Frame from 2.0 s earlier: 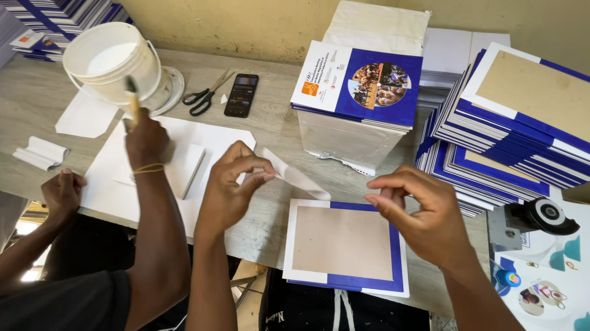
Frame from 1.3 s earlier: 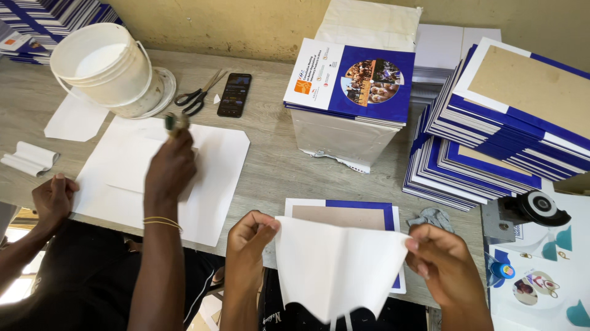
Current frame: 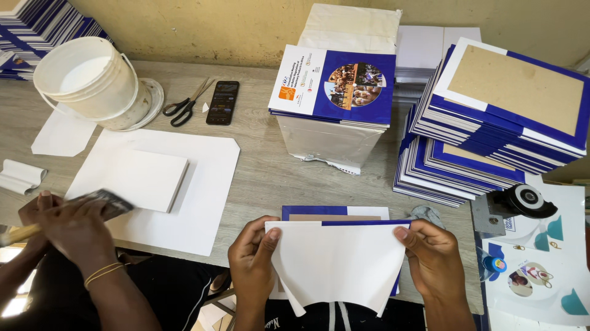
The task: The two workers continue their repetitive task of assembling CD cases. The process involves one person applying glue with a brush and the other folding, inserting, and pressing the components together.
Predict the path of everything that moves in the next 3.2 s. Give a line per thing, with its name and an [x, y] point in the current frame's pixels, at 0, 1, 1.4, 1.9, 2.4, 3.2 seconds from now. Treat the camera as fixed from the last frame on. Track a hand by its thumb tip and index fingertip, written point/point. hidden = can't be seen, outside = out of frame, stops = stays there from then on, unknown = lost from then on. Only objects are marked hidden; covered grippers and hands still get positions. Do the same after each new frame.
white paper sheet: [337, 263] [351, 280] [344, 283] [347, 282] [348, 247] [361, 221]
blue and white cover board: [339, 257] [353, 275] [347, 278] [349, 278] [348, 244] [363, 221]
left hand: [277, 235]/[279, 227] [282, 249]/[286, 244] [274, 251]/[277, 243] [280, 250]/[283, 251] [297, 249]/[305, 240] [289, 248]/[303, 264]
right hand: [398, 235]/[411, 252] [425, 244]/[432, 263] [421, 254]/[434, 276] [425, 250]/[422, 263] [405, 238]/[403, 224] [415, 258]/[395, 252]

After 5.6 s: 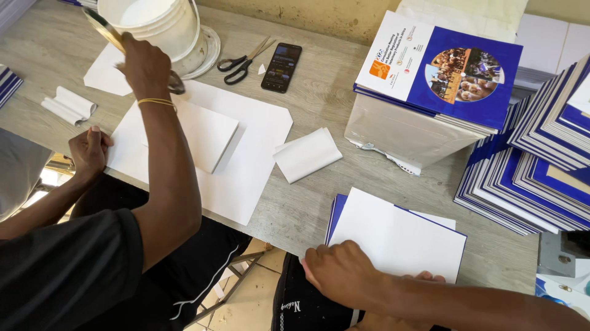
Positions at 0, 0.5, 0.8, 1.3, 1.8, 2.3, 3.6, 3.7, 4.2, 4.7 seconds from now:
white paper sheet: hidden [399, 241] [392, 244] [400, 255] [396, 256] [384, 253] [396, 250] [396, 252] [386, 249] [404, 223]
blue and white cover board: hidden [400, 241] [393, 244] [400, 255] [397, 256] [385, 254] [397, 251] [397, 253] [387, 250] [405, 224]
gray cloth rag: hidden hidden hidden [363, 255] [484, 324] [463, 254] [479, 256] [494, 262] [489, 253] [528, 261]
right hand: [313, 264]/[325, 272] [321, 265]/[326, 270] [357, 292]/[377, 311] [355, 270]/[367, 286] outside [453, 257]/[466, 280] [476, 267]/[484, 254] [480, 264]/[502, 255] [478, 264]/[470, 253] [459, 261]/[505, 224]

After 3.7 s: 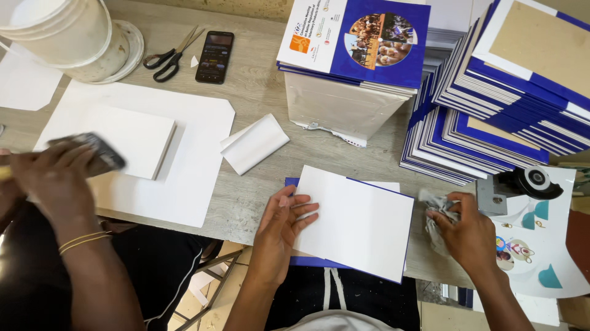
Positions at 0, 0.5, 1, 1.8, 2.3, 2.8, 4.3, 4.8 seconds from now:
white paper sheet: [353, 222] [344, 221] [352, 192] [348, 40] stops
blue and white cover board: [354, 222] [345, 222] [353, 192] [349, 42] stops
gray cloth rag: [437, 213] [425, 204] [453, 204] stops
white paper sheet: [254, 144] [254, 144] [254, 144] [259, 137] [264, 150] [323, 286] [350, 234] [361, 249]
blue and white cover board: [307, 257] [307, 257] [307, 257] [307, 257] [307, 257] [307, 257] [344, 228] [354, 244]
left hand: [286, 203]/[297, 190] [273, 157]/[282, 146] [296, 137]/[287, 167] [263, 124]/[258, 119] [244, 149]/[252, 147] [316, 278]/[316, 279] [299, 203]/[288, 190] [289, 222]/[294, 222]
right hand: [430, 219]/[448, 207] [425, 219]/[419, 210] [403, 218]/[440, 177] [462, 194]/[445, 188] [418, 221]/[411, 207] [340, 287]/[342, 282] [406, 212]/[414, 206] [438, 224]/[434, 235]

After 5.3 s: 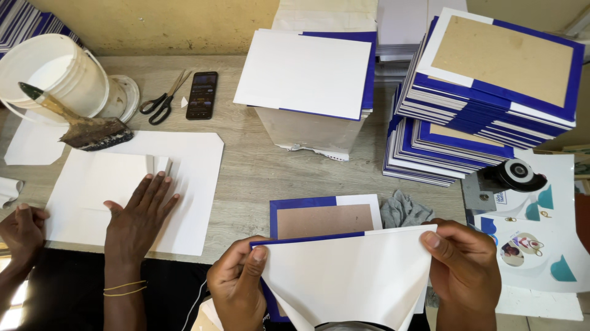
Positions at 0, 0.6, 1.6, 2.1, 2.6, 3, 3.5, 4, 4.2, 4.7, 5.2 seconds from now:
gray cloth rag: [404, 211] [404, 211] [404, 211] [404, 211] [404, 211] [402, 209] [284, 243] [269, 227] hidden hidden hidden
white paper sheet: [348, 278] [354, 278] [351, 271] [314, 243] [350, 215] [337, 234] [333, 223] [338, 233] [339, 238] [337, 234] [330, 233]
blue and white cover board: [343, 273] [348, 273] [346, 267] [309, 242] [347, 215] [335, 233] [332, 222] [337, 232] [338, 236] [335, 233] [328, 232]
left hand: [263, 252]/[271, 250] [278, 258]/[281, 246] [271, 248]/[280, 242] [233, 242]/[238, 249] [286, 255]/[299, 239] [278, 257]/[269, 238] [379, 287]/[368, 255] [388, 286]/[372, 247] [385, 285]/[369, 251] [159, 197]/[160, 188] [69, 188]/[55, 190]
right hand: [430, 241]/[429, 254] [438, 239]/[435, 251] [430, 241]/[429, 252] [388, 259]/[389, 269] [419, 248]/[405, 240] [401, 225]/[407, 206] [301, 250]/[316, 246] [291, 229]/[297, 237] [297, 202]/[307, 210] [286, 268]/[309, 266] [281, 268]/[288, 272]

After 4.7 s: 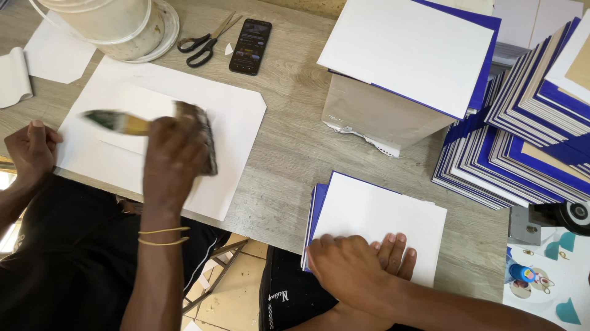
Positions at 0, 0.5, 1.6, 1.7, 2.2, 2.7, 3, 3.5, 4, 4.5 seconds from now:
gray cloth rag: hidden hidden [455, 241] [444, 282] [424, 197] [361, 184] [440, 249] [490, 234] [561, 262] outside
white paper sheet: [380, 230] [374, 228] [371, 230] [374, 230] [363, 230] [367, 231] [362, 229] [369, 229] stops
blue and white cover board: [378, 228] [372, 226] [369, 228] [372, 228] [361, 228] [365, 229] [361, 226] [367, 227] stops
left hand: [190, 146]/[192, 135] [95, 112]/[79, 111] [316, 209]/[337, 200] [315, 209]/[337, 199] [394, 291]/[401, 261] [381, 289]/[398, 265] [384, 288]/[401, 254] [311, 216]/[329, 201] [230, 164]/[270, 150] [327, 181]/[319, 192]
right hand: [315, 252]/[340, 255] [310, 251]/[316, 256] [435, 245]/[434, 264] [420, 288]/[423, 307] [416, 204]/[425, 223] [371, 194]/[373, 207] [416, 250]/[423, 272] [443, 207]/[451, 219] [496, 221]/[488, 211] [438, 225]/[435, 215]

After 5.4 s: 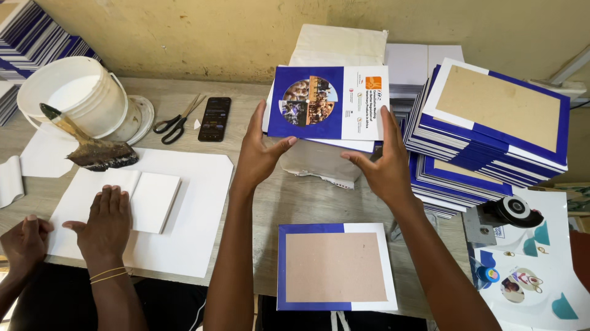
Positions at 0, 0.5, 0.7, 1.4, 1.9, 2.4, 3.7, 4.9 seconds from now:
blue and white cover board: [328, 102] [330, 128] [329, 158] [349, 255] [340, 226] [332, 103] stops
stack of printed blue and white covers: [324, 114] [330, 133] [329, 160] [349, 249] [340, 222] [332, 106] stops
white paper sheet: [120, 188] [120, 188] [120, 188] [120, 188] [120, 188] [120, 188] [263, 186] [329, 287]
left hand: [298, 145]/[262, 106] [282, 149]/[265, 136] [285, 170]/[281, 155] [295, 263]/[294, 249] [286, 231]/[268, 209] [324, 96]/[294, 76] [242, 177]/[251, 172] [270, 276]/[271, 283]
right hand: [344, 159]/[387, 115] [378, 154]/[401, 137] [379, 181]/[398, 160] [382, 265]/[390, 246] [378, 239]/[401, 212] [347, 112]/[376, 90] [449, 214]/[423, 200] [385, 285]/[390, 289]

